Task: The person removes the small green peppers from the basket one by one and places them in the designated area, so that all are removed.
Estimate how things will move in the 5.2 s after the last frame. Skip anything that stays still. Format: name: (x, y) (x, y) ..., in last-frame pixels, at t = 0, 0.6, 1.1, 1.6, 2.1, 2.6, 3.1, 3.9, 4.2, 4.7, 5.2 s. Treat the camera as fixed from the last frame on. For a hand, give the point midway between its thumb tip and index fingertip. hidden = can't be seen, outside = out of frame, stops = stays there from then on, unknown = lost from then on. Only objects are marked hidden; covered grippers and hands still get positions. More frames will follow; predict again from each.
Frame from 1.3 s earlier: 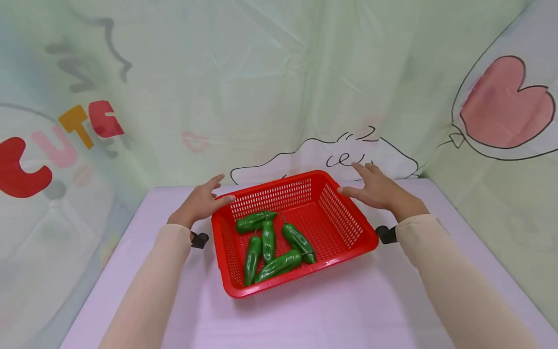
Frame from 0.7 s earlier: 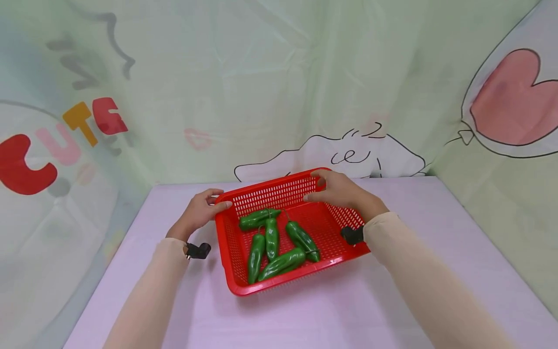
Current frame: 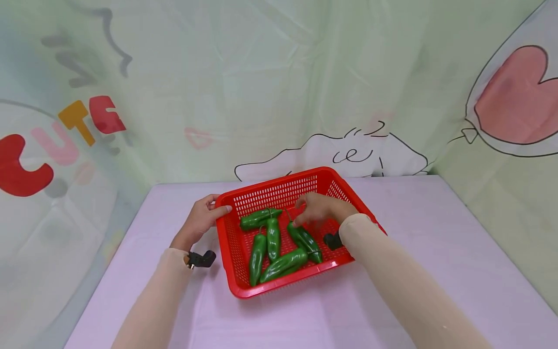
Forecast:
small green pepper: (305, 241) (306, 240) (306, 240) (309, 228) (317, 215) (330, 205) (345, 197) (371, 192) (377, 194) (381, 200) (382, 209)
right hand: (307, 218) (306, 230) (307, 230) (311, 217) (320, 200) (335, 191) (350, 182) (376, 176) (383, 178) (387, 185) (390, 194)

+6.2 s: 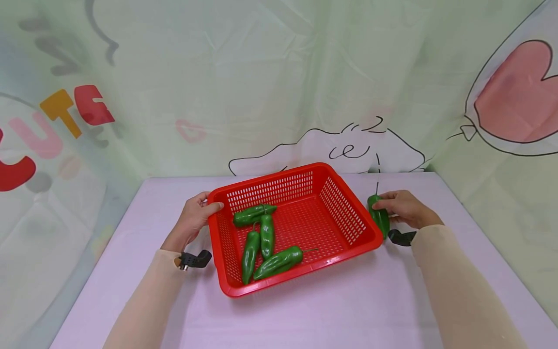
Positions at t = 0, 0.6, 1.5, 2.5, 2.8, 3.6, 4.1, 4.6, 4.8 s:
right hand: (387, 202) (388, 204) (390, 199) (356, 171) (327, 186) (295, 230) (293, 246) (295, 255) (297, 258)

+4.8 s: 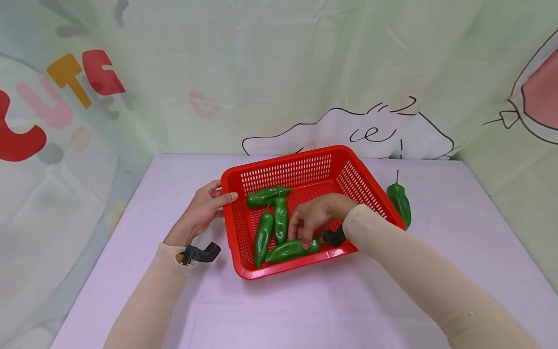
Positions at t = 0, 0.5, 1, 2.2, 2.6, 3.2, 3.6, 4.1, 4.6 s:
small green pepper: (293, 250) (292, 248) (295, 234) (329, 201) (344, 192) (360, 184) (375, 180) (394, 176) (411, 177)
right hand: (312, 246) (312, 243) (315, 231) (351, 200) (365, 193) (382, 184) (396, 182) (414, 178) (430, 180)

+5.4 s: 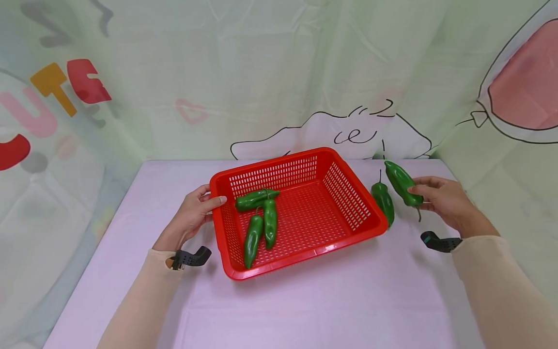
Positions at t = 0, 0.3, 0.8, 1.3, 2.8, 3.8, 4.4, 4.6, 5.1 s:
small green pepper: (403, 184) (404, 189) (404, 193) (403, 196) stops
right hand: (420, 184) (422, 189) (423, 194) (420, 197) (426, 194) (398, 153) (344, 157) (330, 162) (304, 177)

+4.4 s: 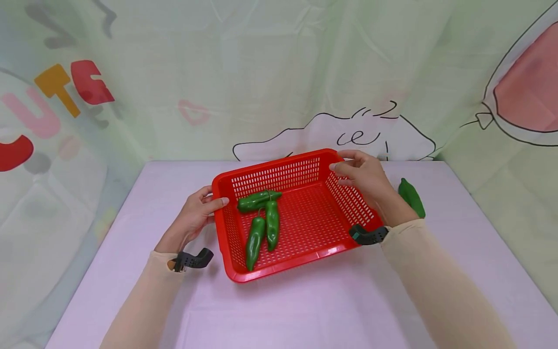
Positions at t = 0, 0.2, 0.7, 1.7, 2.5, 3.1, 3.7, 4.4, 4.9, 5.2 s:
small green pepper: (272, 224) (272, 224) (272, 224) (272, 224) (273, 228) (268, 226) (269, 228) (279, 218) (296, 209) (306, 203)
right hand: (347, 158) (333, 163) (306, 179) (284, 203) (277, 215) (280, 212) (276, 219) (284, 207) (302, 196) (312, 190)

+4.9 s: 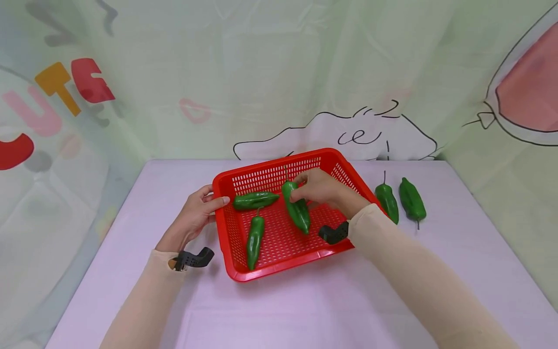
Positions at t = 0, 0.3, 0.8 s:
small green pepper: (296, 208) (307, 203) (330, 196)
right hand: (303, 195) (313, 189) (337, 180)

